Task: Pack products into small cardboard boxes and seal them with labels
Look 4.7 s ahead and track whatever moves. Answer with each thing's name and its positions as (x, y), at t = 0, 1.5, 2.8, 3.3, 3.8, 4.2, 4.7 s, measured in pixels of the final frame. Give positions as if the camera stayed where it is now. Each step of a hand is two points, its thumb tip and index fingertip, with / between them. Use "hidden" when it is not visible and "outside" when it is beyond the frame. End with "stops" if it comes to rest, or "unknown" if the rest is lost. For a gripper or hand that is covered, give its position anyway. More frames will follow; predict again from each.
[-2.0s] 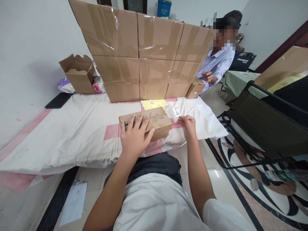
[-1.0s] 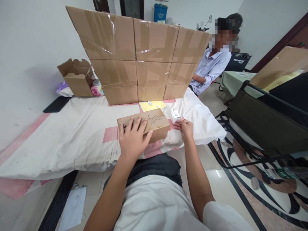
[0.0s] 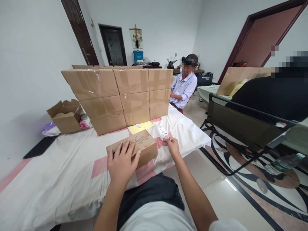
strip of clear tape: (166, 139) hidden (119, 144) stops
left hand: (137, 151)/(135, 143) (119, 146)/(115, 152) (120, 145)/(114, 141) (122, 149)/(118, 141) (121, 149)/(118, 139) (121, 144)/(119, 138) (124, 145)/(118, 132)
right hand: (165, 138)/(170, 143) (140, 138)/(139, 138) (137, 141)/(135, 135) stops

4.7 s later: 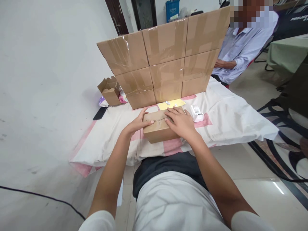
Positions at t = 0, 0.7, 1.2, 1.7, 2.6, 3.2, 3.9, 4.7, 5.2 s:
small closed cardboard box with torn markings: (162, 126) (150, 116) (158, 105) stops
small white label sticker: hidden hidden hidden (169, 105) (168, 104) hidden hidden (167, 100) (170, 97)
strip of clear tape: (148, 121) (148, 111) stops
left hand: (154, 121)/(149, 108) (140, 129)/(128, 107) (137, 119)/(138, 105) (140, 111)/(143, 111) (167, 103)/(166, 105) (166, 105)/(164, 108) (167, 106)/(163, 109) (166, 107)/(167, 104) (165, 104)/(166, 104)
right hand: (167, 118)/(165, 114) (182, 99)/(179, 99) (174, 105)/(169, 102) (172, 106)/(169, 105) (170, 104)/(168, 104) (166, 104)/(165, 105) (167, 105)/(167, 107) (168, 97)/(168, 103) (171, 94)/(170, 99)

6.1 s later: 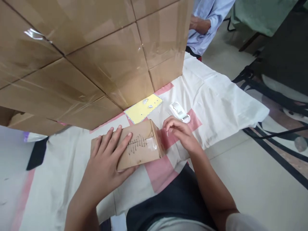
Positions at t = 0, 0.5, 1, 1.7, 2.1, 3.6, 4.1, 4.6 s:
small closed cardboard box with torn markings: (129, 148) (134, 146) (132, 145) (128, 144) (125, 146) (194, 150) (210, 58) (198, 54)
small white label sticker: (156, 119) (161, 144) (157, 146) (158, 138) hidden hidden hidden (199, 64)
right hand: (168, 129)/(168, 133) (164, 138)/(165, 140) (162, 140)/(163, 140) (161, 129)/(157, 124) (165, 145)/(157, 135) (217, 179)/(246, 140) (207, 71)/(241, 51) (147, 88)/(151, 86)

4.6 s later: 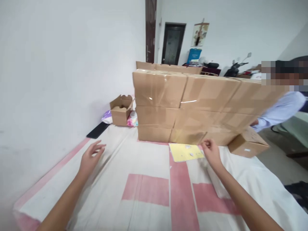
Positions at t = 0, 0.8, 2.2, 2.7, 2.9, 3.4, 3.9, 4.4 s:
open cardboard box with scalloped flaps: (122, 110) (122, 110) (171, 208) outside outside (183, 220) (179, 206) (177, 220)
purple tissue pack: (107, 117) (106, 114) (147, 151) (150, 151) (151, 151) (162, 159) (177, 177) (179, 194)
left hand: (105, 147)/(102, 141) (107, 117)/(99, 115) (141, 167)/(137, 153) unknown
right hand: (202, 144)/(204, 143) (124, 126)/(129, 118) (157, 228)/outside (201, 222)/(199, 230) (204, 224)/outside (200, 218)/(199, 227) (192, 215)/(190, 217) (209, 223)/(207, 207)

